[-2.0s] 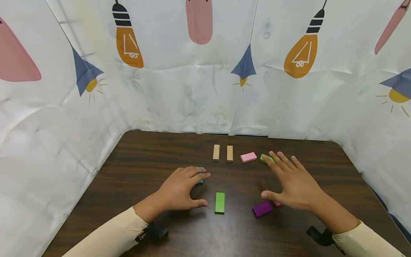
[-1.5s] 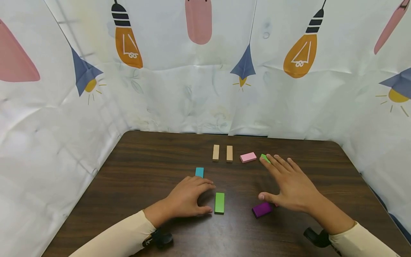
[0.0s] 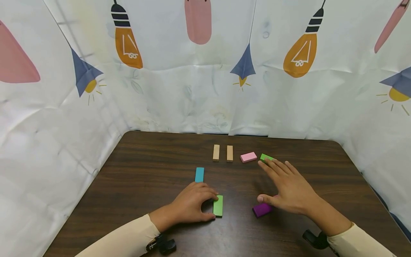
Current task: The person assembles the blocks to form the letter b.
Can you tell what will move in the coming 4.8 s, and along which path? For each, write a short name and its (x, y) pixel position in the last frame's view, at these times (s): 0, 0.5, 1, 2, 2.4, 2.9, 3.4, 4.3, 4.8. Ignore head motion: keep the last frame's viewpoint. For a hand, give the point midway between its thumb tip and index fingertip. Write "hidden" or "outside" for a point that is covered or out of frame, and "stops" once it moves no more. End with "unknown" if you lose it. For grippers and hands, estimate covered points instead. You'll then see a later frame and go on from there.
left hand: (210, 210) (209, 215) (209, 216) stops
right hand: (254, 181) (251, 182) (246, 180) (223, 171) (216, 172) (209, 172) (204, 173) (196, 175) (194, 176)

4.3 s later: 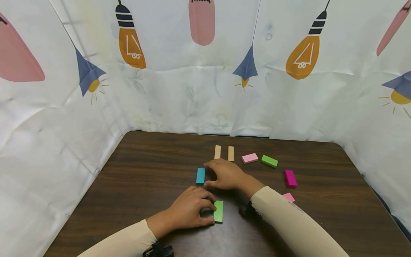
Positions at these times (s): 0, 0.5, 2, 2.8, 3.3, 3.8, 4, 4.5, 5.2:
blue block: (200, 176) (200, 176) (215, 176) (220, 186) (219, 189) stops
right hand: (198, 176) (195, 176) (210, 178) (215, 189) (215, 191) stops

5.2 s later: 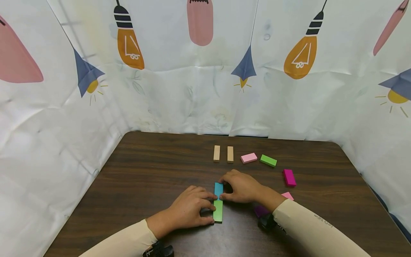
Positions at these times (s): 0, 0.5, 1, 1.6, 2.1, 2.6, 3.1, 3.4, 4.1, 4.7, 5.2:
plain wooden block: (231, 154) (231, 154) (231, 154) (231, 154) (231, 154) (230, 154) (230, 154) (230, 155) (230, 156) (227, 162) (222, 167)
right hand: (213, 192) (216, 185) (221, 172) (226, 160) (226, 155) (226, 153) (225, 154) (225, 156) (225, 157) (223, 164) (217, 169)

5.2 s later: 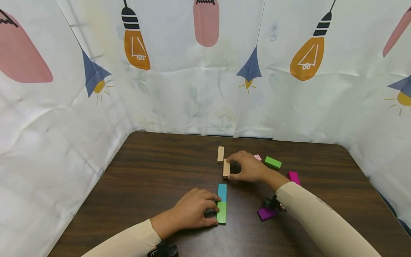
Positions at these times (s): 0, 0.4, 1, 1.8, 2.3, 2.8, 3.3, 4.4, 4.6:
right hand: (221, 170) (219, 173) (218, 176) (218, 177) (217, 176) (217, 177) (218, 175) (219, 153) (218, 153)

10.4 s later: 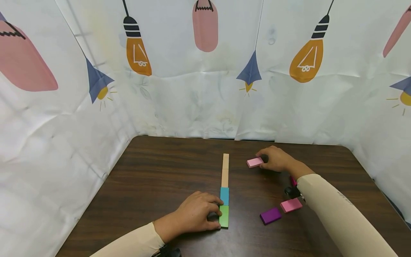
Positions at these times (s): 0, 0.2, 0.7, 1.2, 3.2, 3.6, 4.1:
light pink block: (255, 162) (255, 162) (255, 162) (254, 162) (246, 175) (243, 178) (240, 180)
right hand: (253, 162) (253, 163) (251, 163) (251, 163) (242, 178) (240, 180) (237, 182)

